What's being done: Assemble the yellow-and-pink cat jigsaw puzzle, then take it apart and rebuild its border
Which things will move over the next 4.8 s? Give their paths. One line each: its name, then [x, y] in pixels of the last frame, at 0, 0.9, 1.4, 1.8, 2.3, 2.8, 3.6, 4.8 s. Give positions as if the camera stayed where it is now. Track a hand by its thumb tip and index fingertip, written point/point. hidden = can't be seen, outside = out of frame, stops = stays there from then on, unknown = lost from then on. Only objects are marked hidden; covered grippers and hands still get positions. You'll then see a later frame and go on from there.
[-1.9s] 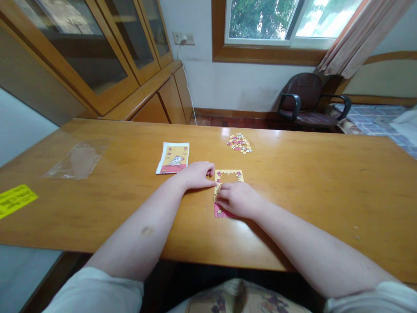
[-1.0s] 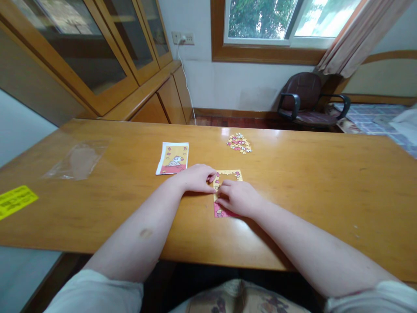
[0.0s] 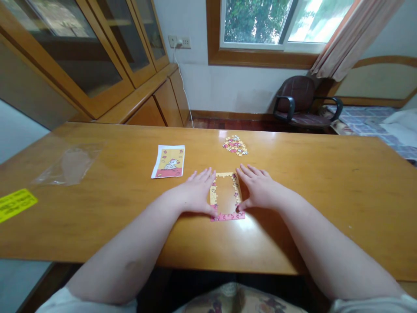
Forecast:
left hand: [216, 216]/[216, 173] [218, 215]/[218, 173] [219, 182]/[216, 166] [217, 161]/[215, 165] [230, 158]/[233, 152] [225, 154]/[224, 146] [225, 155]/[225, 156] [218, 150]/[221, 147]
right hand: [237, 209]/[235, 169] [227, 205]/[235, 176] [240, 172]/[244, 166] [250, 157]/[247, 153] [241, 159]/[237, 156] [246, 154]/[246, 154] [241, 162]/[241, 156] [242, 152]/[245, 144]

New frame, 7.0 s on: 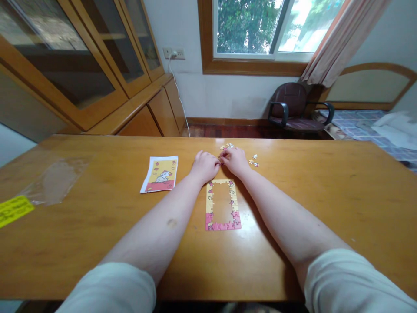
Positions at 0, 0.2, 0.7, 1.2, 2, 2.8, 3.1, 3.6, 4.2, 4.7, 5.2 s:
pile of loose puzzle pieces: [226, 151] [231, 153] [231, 152] [230, 151] [230, 151] [229, 151] [238, 154] [234, 152] [231, 154] [237, 155] [238, 155]
left hand: [218, 164]/[219, 167] [219, 163]/[219, 163] [221, 164]/[220, 167] [221, 164]/[222, 161] [220, 162]/[222, 160] [228, 168]/[230, 166] [228, 170]/[231, 162] [223, 164]/[226, 159] [217, 159]/[221, 156] stops
right hand: [222, 157]/[221, 157] [240, 151]/[238, 150] [239, 152]/[237, 151] [238, 152]/[236, 153] [235, 154]/[236, 155] [231, 155]/[234, 154] [256, 156]/[258, 155] [242, 147]/[241, 147] [232, 148]/[230, 146] [238, 151]/[240, 150] [240, 148]/[240, 146]

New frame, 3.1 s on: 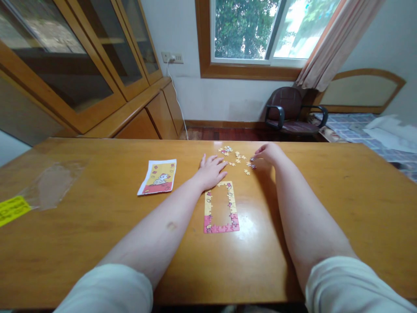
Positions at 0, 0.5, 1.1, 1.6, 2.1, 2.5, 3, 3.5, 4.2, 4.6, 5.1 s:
left hand: [226, 173]/[229, 165] [221, 166]/[224, 162] [215, 161]/[219, 159] [215, 162]/[219, 160] [216, 163]/[219, 160] [216, 163]/[219, 159] [215, 162]/[219, 160] [216, 162]/[217, 158] [216, 162]/[216, 157] [216, 163]/[217, 158] [213, 159]/[215, 156]
right hand: [253, 158]/[255, 157] [240, 150]/[238, 150] [229, 150]/[227, 149] [235, 154]/[237, 153] [237, 150]/[237, 149] [235, 151]/[235, 150] [230, 153]/[233, 151] [229, 153]/[227, 152] [229, 154]/[227, 153] [229, 153]/[229, 153] [252, 166]/[255, 166]

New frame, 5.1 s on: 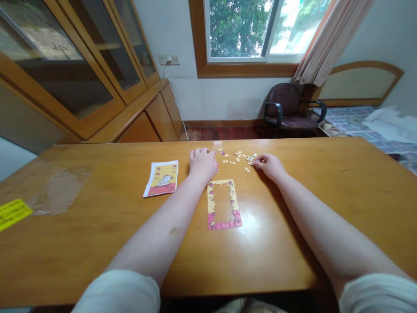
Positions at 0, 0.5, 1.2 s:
left hand: [214, 158]/[215, 155] [213, 161]/[217, 157] [230, 167]/[234, 160]
right hand: [252, 164]/[255, 164] [258, 159]/[254, 160] [249, 163]/[248, 156]

